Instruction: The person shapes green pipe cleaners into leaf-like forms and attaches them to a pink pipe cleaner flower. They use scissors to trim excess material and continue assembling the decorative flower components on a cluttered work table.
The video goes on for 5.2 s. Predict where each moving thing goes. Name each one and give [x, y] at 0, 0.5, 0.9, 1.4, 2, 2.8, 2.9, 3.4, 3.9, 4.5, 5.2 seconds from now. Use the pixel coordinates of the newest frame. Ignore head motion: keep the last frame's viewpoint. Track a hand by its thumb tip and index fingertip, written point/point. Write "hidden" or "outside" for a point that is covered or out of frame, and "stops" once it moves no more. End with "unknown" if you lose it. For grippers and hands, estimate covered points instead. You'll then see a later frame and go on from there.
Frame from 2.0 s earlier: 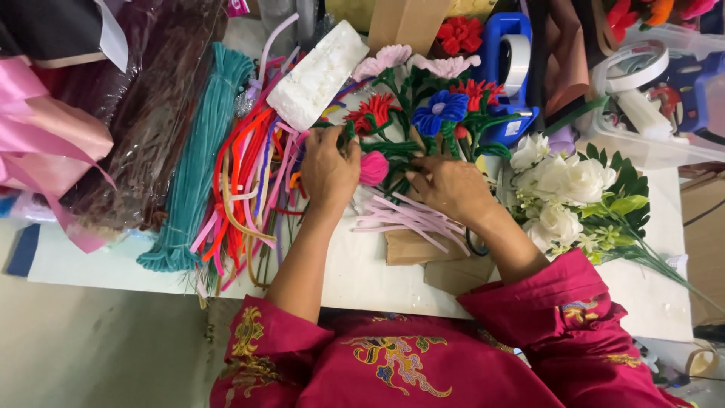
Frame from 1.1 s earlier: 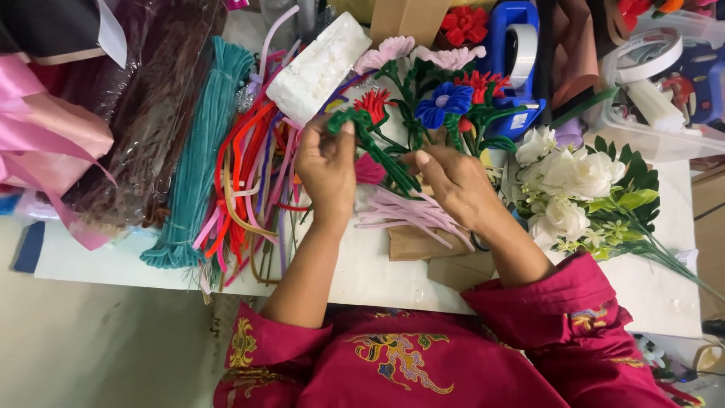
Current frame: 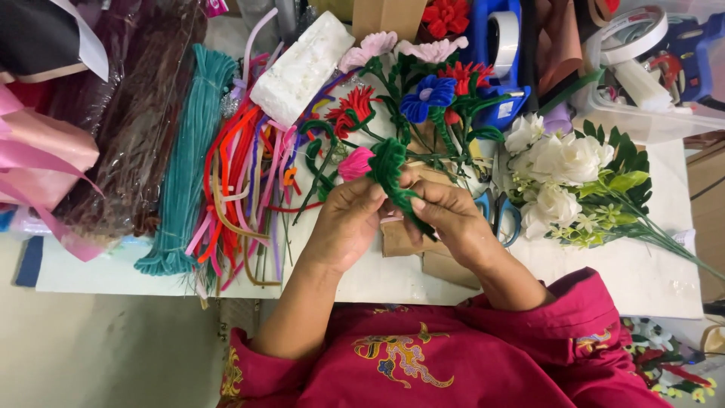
green pipe cleaner bundle with twisted stem: [394, 181] [382, 173] [388, 183] [370, 173] [386, 185] [376, 196] [385, 201] [381, 218] [378, 251] [365, 268] [376, 257]
left hand: [388, 188]/[403, 185] [381, 180]/[378, 185] [380, 179]/[382, 186] [370, 181]/[369, 175] [387, 193]/[385, 197] [378, 213]/[386, 206] [386, 224]/[389, 212] [398, 227]/[402, 200] [382, 247]/[390, 249] [364, 269]/[363, 280] [390, 236]/[399, 245]
right hand: [410, 196]/[403, 222] [412, 203]/[411, 221] [390, 211]/[385, 234] [435, 206]/[422, 218] [410, 195]/[403, 210] [435, 207]/[416, 200] [430, 215]/[408, 211] [404, 227]/[406, 227] [412, 253]/[417, 251] [409, 257]/[414, 259] [415, 183]/[425, 178]

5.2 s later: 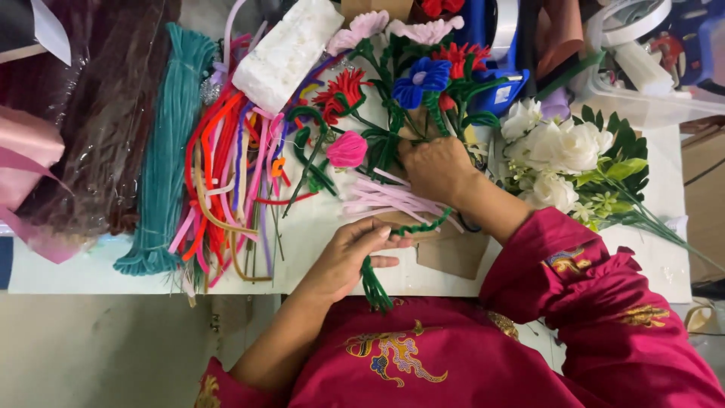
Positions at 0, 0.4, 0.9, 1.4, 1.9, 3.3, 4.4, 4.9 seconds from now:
green pipe cleaner bundle with twisted stem: [374, 252] [379, 229] [359, 205] [339, 195] [321, 181] [338, 187] [385, 230] [378, 209]
thin wooden skewer: hidden hidden hidden [413, 152] [455, 175] [457, 158] [455, 229] [433, 222]
green pipe cleaner leaf sprig: [382, 150] [382, 150] [382, 150] [390, 146] [401, 142] [411, 143] [403, 167] [403, 167]
left hand: [389, 229]/[398, 239] [391, 203]/[392, 209] [353, 170]/[362, 178] [332, 167]/[338, 172] [313, 167]/[319, 167] [352, 162]/[349, 169] [402, 230]/[410, 230] [378, 205]/[387, 200]
right hand: [413, 172]/[423, 167] [437, 164]/[443, 162] [485, 71]/[486, 69] [382, 154]/[383, 137] [409, 165]/[415, 138] [429, 156]/[435, 143] [431, 214]/[422, 218] [491, 199]/[447, 184]

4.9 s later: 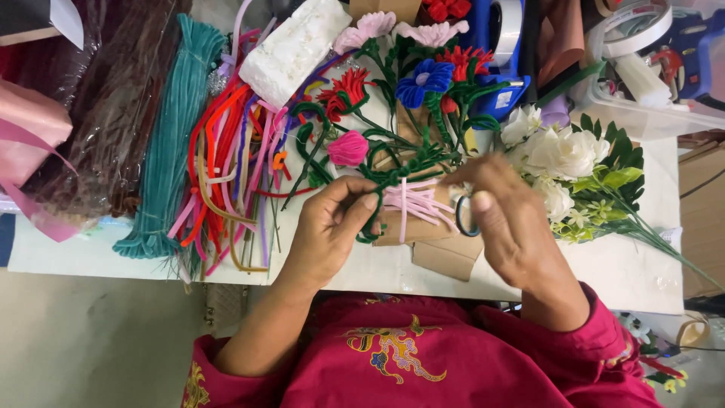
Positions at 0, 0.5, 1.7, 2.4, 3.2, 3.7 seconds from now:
green pipe cleaner bundle with twisted stem: [374, 204] [368, 203] [369, 210] [369, 220] [368, 211] [387, 231]
thin wooden skewer: [426, 218] [407, 211] [432, 243] [423, 238] [439, 207] [432, 219]
left hand: [374, 200]/[383, 196] [376, 207]/[377, 196] [373, 204]/[379, 214] [367, 216]/[375, 214] [349, 193]/[360, 190] [360, 223]/[379, 209]
right hand: [482, 197]/[441, 181] [406, 208]/[392, 209] [453, 185]/[409, 178] [422, 215]/[425, 218] [379, 234]/[370, 239] [405, 228]/[372, 251]

